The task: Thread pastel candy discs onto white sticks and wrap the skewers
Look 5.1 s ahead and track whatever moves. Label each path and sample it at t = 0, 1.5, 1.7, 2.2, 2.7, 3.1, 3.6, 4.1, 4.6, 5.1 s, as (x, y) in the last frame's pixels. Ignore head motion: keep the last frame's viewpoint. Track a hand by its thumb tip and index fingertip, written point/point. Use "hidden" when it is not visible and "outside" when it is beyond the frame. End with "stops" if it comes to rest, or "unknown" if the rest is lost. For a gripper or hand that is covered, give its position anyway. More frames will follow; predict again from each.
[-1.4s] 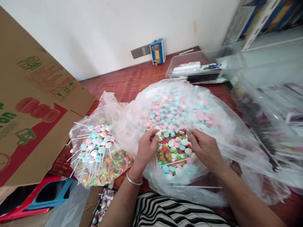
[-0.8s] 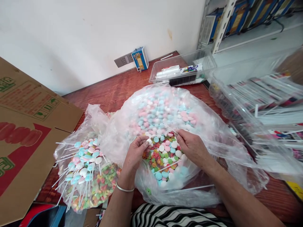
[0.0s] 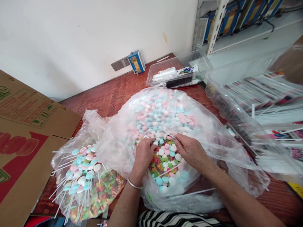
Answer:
white stick threaded with candies: (173, 136) (159, 147) (160, 148) (164, 149) (169, 144) (164, 145) (170, 140) (168, 142) (164, 145) (163, 146)
blue and white candy disc: (155, 143) (150, 138) (152, 139) (159, 144) (161, 144) (162, 144) (167, 138) (166, 140) (163, 144) (162, 145)
left hand: (154, 143)/(157, 140) (154, 140)/(150, 136) (155, 141)/(152, 137) (161, 148)/(162, 142) (155, 149)/(157, 149) (154, 147)/(155, 147) (148, 151)/(151, 148) (158, 145)/(158, 148) (156, 142)/(157, 142) (158, 145)/(159, 144)
right hand: (175, 140)/(175, 145) (165, 154)/(164, 162) (166, 154)/(165, 163) (165, 152)/(165, 158) (171, 145)/(171, 149) (169, 148)/(172, 154) (173, 144)/(175, 150) (172, 145)/(175, 150) (171, 148)/(174, 156) (168, 149)/(170, 156)

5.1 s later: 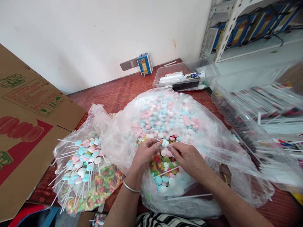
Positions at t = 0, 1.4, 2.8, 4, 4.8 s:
white stick threaded with candies: (166, 144) (165, 147) (180, 138) (179, 137) (174, 141)
blue and white candy disc: (165, 144) (162, 145) (178, 138) (178, 136) (173, 139)
left hand: (161, 143)/(162, 143) (158, 142)/(159, 141) (161, 141)/(162, 142) (163, 143)/(168, 146) (174, 144)/(171, 144)
right hand: (171, 148)/(173, 156) (170, 150)/(170, 157) (185, 141)/(183, 144) (183, 141)/(182, 143) (176, 146)/(176, 146)

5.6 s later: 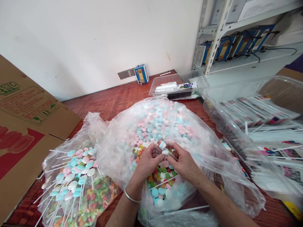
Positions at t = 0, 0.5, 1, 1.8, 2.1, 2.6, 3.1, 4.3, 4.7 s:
white stick threaded with candies: (165, 147) (167, 145) (168, 145) (166, 145) (158, 153) (160, 153) (159, 153) (151, 153) (153, 154)
blue and white candy disc: (162, 146) (165, 142) (167, 142) (165, 143) (158, 154) (161, 153) (160, 153) (151, 152) (153, 154)
blue and white candy disc: (165, 152) (165, 150) (164, 150) (155, 147) (145, 143) (149, 144) (152, 144) (143, 145) (146, 147)
left hand: (167, 155)/(162, 152) (165, 153)/(165, 146) (163, 151)/(163, 150) (158, 148)/(157, 144) (149, 144)/(147, 140) (152, 146)/(151, 141) (156, 148)/(154, 141) (141, 138)/(145, 139) unknown
right hand: (170, 156)/(163, 145) (168, 153)/(165, 140) (169, 153)/(168, 139) (169, 151)/(165, 147) (165, 158)/(168, 167) (166, 157)/(168, 166) (165, 157)/(168, 168) (162, 164)/(160, 167) unknown

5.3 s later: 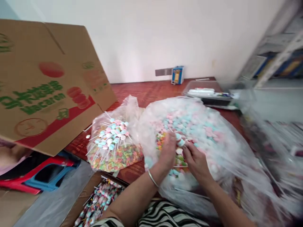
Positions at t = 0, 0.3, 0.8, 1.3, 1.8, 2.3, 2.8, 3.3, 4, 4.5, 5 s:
white stick threaded with candies: (181, 141) (187, 139) (183, 148) (177, 150) (176, 150) (176, 148) (177, 148) (175, 148) (172, 146) (175, 147) (196, 132)
blue and white candy disc: (181, 143) (188, 139) (185, 149) (180, 151) (179, 152) (178, 150) (180, 150) (178, 150) (174, 148) (176, 148) (198, 135)
blue and white candy disc: (178, 136) (183, 134) (177, 145) (172, 147) (172, 148) (171, 145) (173, 145) (171, 146) (168, 142) (173, 144) (196, 129)
right hand: (184, 148)/(182, 152) (192, 143)/(190, 149) (191, 151)/(191, 158) (185, 153)/(187, 161) (185, 154)/(187, 161) (185, 152)/(187, 160) (186, 151)/(189, 160) (183, 152)/(186, 160) (179, 152)/(181, 161) (178, 152)/(179, 158) (200, 138)/(193, 139)

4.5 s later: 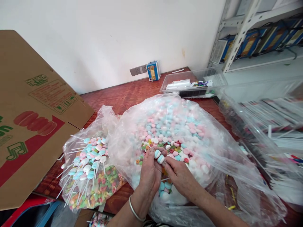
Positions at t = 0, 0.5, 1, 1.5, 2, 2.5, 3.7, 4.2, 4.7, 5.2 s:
white stick threaded with candies: (160, 158) (180, 133) (179, 134) (180, 133) (181, 132) (182, 132) (173, 138) (166, 148) (164, 151) (164, 152)
blue and white candy disc: (161, 160) (181, 136) (180, 137) (181, 137) (183, 135) (183, 135) (175, 142) (170, 151) (168, 153) (166, 155)
blue and white candy disc: (158, 154) (178, 129) (177, 130) (178, 129) (180, 127) (179, 127) (170, 133) (162, 145) stops
pink and white candy disc: hidden hidden hidden (173, 151) (176, 146) (175, 161) (171, 149) (148, 137) (150, 138) (153, 139)
left hand: (154, 146)/(157, 147) (156, 142)/(159, 142) (166, 155)/(164, 155) (176, 151)/(175, 148) (177, 145)/(176, 143) (174, 159)/(176, 159) (172, 152)/(171, 147) (150, 138)/(148, 135) (152, 140)/(149, 136) (153, 142)/(154, 138)
right hand: (165, 162)/(167, 170) (184, 140)/(179, 141) (184, 141)/(178, 144) (184, 140)/(179, 144) (186, 139)/(181, 142) (186, 140)/(182, 145) (171, 151)/(168, 144) (172, 155)/(174, 165) (171, 157)/(174, 168) (169, 159)/(171, 171)

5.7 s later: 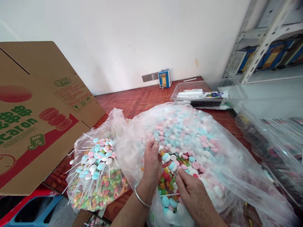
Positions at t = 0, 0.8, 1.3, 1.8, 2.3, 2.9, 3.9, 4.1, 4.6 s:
white stick threaded with candies: (170, 163) (171, 162) (99, 144) hidden hidden hidden hidden hidden hidden
white stick: (169, 195) (169, 195) (169, 195) (169, 185) (171, 172) (191, 160) (193, 156) (194, 156) (194, 161)
left hand: (158, 142)/(158, 144) (166, 150)/(170, 151) (103, 142)/(102, 141) (111, 154)/(113, 149) (167, 172)/(168, 169) (144, 172)/(147, 168) (173, 156)/(174, 156) (173, 157)/(175, 155) (181, 159)/(180, 158)
right hand: (176, 173)/(177, 185) (175, 176)/(175, 186) (181, 170)/(179, 173) (180, 186)/(181, 193) (180, 176)/(176, 179) (192, 163)/(188, 161) (197, 160)/(196, 167) (196, 158)/(194, 164) (187, 163)/(184, 163)

